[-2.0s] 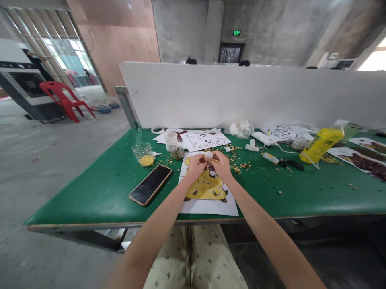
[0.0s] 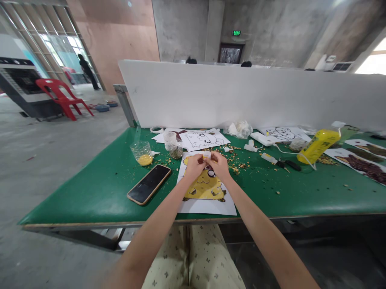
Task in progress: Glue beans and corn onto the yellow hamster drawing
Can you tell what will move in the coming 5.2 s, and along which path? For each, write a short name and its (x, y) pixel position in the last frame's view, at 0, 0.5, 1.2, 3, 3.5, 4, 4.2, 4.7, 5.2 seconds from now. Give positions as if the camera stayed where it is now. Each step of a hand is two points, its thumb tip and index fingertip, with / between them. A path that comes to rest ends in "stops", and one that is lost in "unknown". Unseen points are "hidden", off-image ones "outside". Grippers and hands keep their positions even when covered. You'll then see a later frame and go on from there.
small glue bottle with yellow label: (207, 156) (208, 156) (208, 155) hidden (252, 149) stops
left hand: (207, 162)/(203, 165) (209, 161)/(202, 165) (208, 162)/(204, 165) (194, 156)/(199, 154) (195, 156)/(196, 151) (197, 158)/(197, 154) (191, 153)/(191, 150) (189, 152)/(190, 150) (191, 154)/(192, 153)

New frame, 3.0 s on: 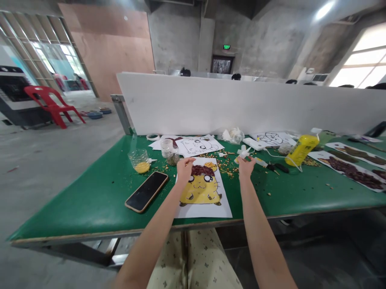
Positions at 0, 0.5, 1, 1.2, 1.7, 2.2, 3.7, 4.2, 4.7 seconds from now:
left hand: (190, 163)/(195, 160) (192, 163)/(193, 158) (194, 164)/(194, 161) (188, 159)/(188, 157) (186, 158)/(187, 157) (188, 160)/(189, 160) stops

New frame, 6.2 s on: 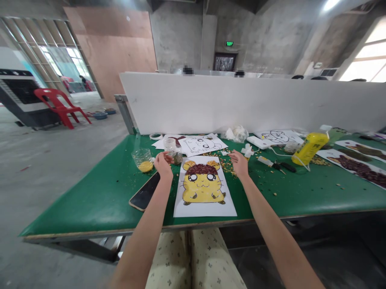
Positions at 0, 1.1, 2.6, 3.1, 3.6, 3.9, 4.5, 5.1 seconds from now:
left hand: (163, 154)/(168, 153) (168, 153)/(174, 154) (172, 153)/(176, 155) (174, 155)/(175, 154) (180, 168)/(179, 167) (177, 176)/(180, 174) (174, 171)/(179, 172) (175, 173)/(175, 175)
right hand: (231, 158)/(228, 157) (243, 158)/(247, 156) unknown

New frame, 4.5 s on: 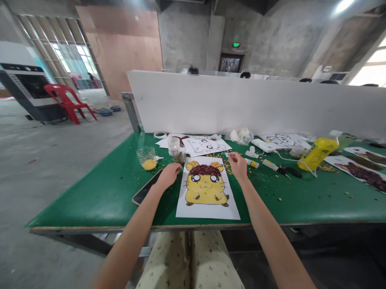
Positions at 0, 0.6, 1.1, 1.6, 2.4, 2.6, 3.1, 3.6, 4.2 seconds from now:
left hand: (177, 170)/(182, 171) (178, 172)/(178, 174) (189, 167)/(188, 171) (198, 171)/(200, 172) (199, 173)/(199, 173) (198, 172)/(198, 172) (199, 173)/(198, 174) stops
right hand: (229, 156)/(228, 156) (228, 157)/(227, 157) (221, 160)/(219, 161) (200, 172)/(197, 171) (200, 172)/(198, 173) (200, 172)/(199, 173) (202, 173)/(198, 174) stops

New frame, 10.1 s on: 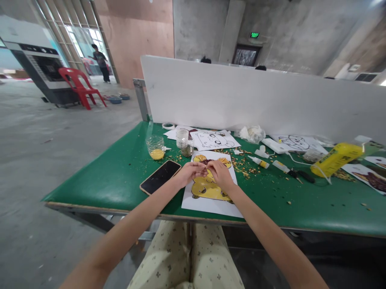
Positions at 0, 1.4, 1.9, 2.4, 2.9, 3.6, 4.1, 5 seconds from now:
left hand: (206, 167)/(206, 167) (194, 158)/(195, 158) (196, 160)/(195, 160) (195, 160)/(195, 159) (196, 160)/(196, 159) (196, 156)/(199, 161) (198, 160)/(195, 162) (203, 167)/(200, 163)
right hand: (209, 167)/(206, 169) (230, 158)/(229, 158) (229, 154)/(227, 157) (233, 153)/(232, 157) (236, 152)/(233, 155) (238, 149)/(238, 156) (238, 150)/(239, 156) (215, 163)/(217, 167)

